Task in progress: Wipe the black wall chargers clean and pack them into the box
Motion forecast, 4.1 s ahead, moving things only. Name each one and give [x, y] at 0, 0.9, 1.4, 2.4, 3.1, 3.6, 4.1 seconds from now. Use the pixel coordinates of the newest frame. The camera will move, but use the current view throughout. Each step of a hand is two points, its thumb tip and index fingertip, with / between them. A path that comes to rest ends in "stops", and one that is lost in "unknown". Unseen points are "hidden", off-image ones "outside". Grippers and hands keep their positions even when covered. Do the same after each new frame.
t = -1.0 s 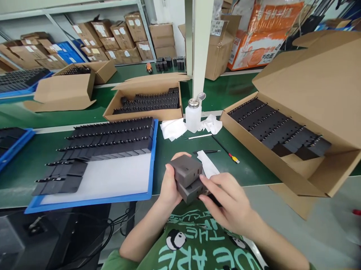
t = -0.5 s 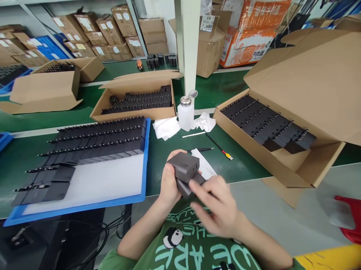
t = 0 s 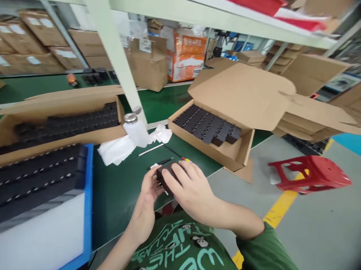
white wiping cloth: [164, 177] [164, 177] [164, 177] [164, 177] [164, 177] [183, 172] [168, 180]
group of black wall chargers: hidden [15, 217] [15, 217] [30, 210] [139, 201] stops
single black wall charger: hidden hidden hidden hidden [109, 221] [111, 214] [111, 214]
left hand: [145, 188]/[159, 168] outside [42, 214]/[19, 192] [30, 219]/[13, 210] [132, 225]/[114, 195] [126, 222]/[115, 194] [123, 218]/[116, 195]

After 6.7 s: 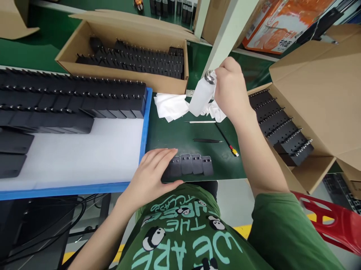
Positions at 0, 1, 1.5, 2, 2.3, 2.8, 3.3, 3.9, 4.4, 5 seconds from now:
white wiping cloth: [214, 77] [213, 165] [224, 172] [167, 171] [217, 172] [177, 169] [175, 184] [171, 157] [202, 152] [228, 161]
group of black wall chargers: [187, 165] [190, 166] [189, 166] [186, 166] [184, 166] [181, 167] [178, 165] [188, 161] [183, 162] [191, 160]
left hand: [179, 177]/[179, 151] [198, 171]/[198, 158] [185, 180]/[188, 145] [166, 170]/[176, 157] [165, 178]/[164, 148] [160, 177]/[162, 149] [159, 177]/[161, 151] [192, 179]/[209, 173] [188, 185]/[210, 172] [193, 189]/[208, 168]
right hand: [225, 78]/[219, 85] [213, 173]/[208, 161] [225, 174]/[217, 164] [172, 181]/[163, 177] [219, 175]/[211, 165] [177, 176]/[170, 166] [186, 179]/[171, 179] [171, 157]/[166, 166] [205, 153]/[197, 160] [233, 159]/[227, 154]

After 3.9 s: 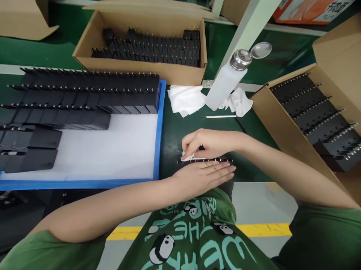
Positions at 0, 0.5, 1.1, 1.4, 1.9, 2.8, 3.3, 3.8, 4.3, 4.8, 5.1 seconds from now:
white wiping cloth: [188, 157] [224, 153] [256, 165] [236, 167] [240, 168] [224, 164] [248, 152] [218, 150] [211, 151] [211, 142] [217, 147]
left hand: [210, 181]/[230, 176] [206, 186]/[231, 175] [212, 192]/[232, 172] [192, 181]/[195, 149] [193, 176]/[195, 152] [209, 170]/[211, 156] [224, 186]/[225, 167] [220, 189]/[227, 179] [222, 192]/[227, 180] [223, 194]/[228, 180] [212, 185]/[217, 180]
right hand: [189, 157]/[183, 167] [227, 154]/[218, 162] [262, 163]/[256, 156] [234, 178]/[237, 166] [239, 176]/[243, 168] [218, 172]/[218, 166] [241, 154]/[237, 154] [220, 153]/[221, 156] [215, 149]/[215, 155] [214, 146]/[212, 148] [214, 152]/[211, 148]

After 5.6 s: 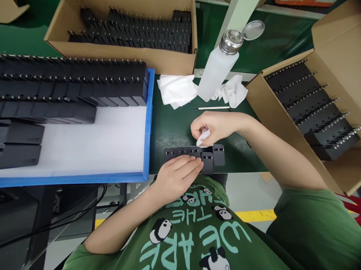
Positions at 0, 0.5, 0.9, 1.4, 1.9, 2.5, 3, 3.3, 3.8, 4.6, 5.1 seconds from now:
white wiping cloth: [203, 137] [203, 141] [212, 128] [196, 160] [184, 170] [182, 166] [177, 169] [179, 169] [174, 171] [207, 187] [165, 171]
left hand: [198, 169]/[203, 167] [197, 169]/[204, 167] [197, 176]/[201, 172] [181, 170]/[181, 142] [173, 166]/[176, 143] [167, 165]/[170, 148] [165, 165]/[169, 149] [167, 166]/[170, 149] [165, 164]/[170, 149] [180, 173]/[179, 141] [164, 162]/[169, 150]
right hand: [202, 146]/[206, 140] [201, 149]/[205, 143] [207, 130]/[211, 128] [206, 161]/[199, 160] [189, 178]/[178, 174] [178, 175]/[173, 177] [172, 174]/[170, 179] [172, 174]/[170, 179] [167, 175]/[166, 179] [203, 183]/[197, 186] [169, 180]/[161, 176]

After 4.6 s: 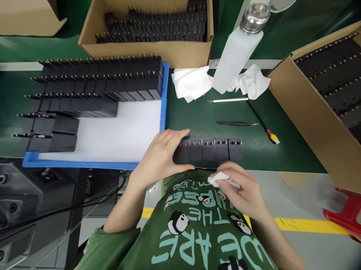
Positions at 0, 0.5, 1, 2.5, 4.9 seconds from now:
white wiping cloth: [222, 180] [179, 161] [192, 155] hidden [268, 145]
left hand: [193, 165]/[192, 132] [177, 153]/[183, 142] [178, 155]/[183, 142] [184, 159]/[183, 141] outside
right hand: [218, 176]/[211, 178] [182, 170]/[174, 166] [187, 161]/[182, 160] unknown

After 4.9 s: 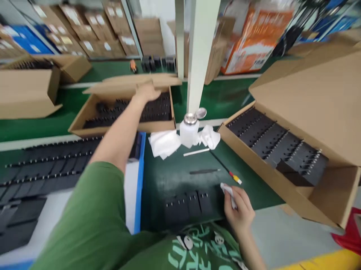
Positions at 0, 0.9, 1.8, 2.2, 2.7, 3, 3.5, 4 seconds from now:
white wiping cloth: [229, 194] [235, 198] [235, 199] [234, 197] [167, 232] [187, 214] [200, 224] hidden
group of black wall chargers: [182, 209] [183, 208] [165, 211] [161, 231] [168, 235] [172, 237] [171, 231] hidden
left hand: [172, 84]/[168, 73] [186, 228]/[172, 185] [164, 212]/[162, 191] [134, 212]/[167, 200] unknown
right hand: [229, 191]/[226, 189] [229, 197]/[228, 196] [230, 200]/[228, 199] [229, 199]/[228, 200] [184, 251]/[170, 260] [197, 231]/[188, 242] [203, 257]/[190, 268] [194, 251]/[211, 200]

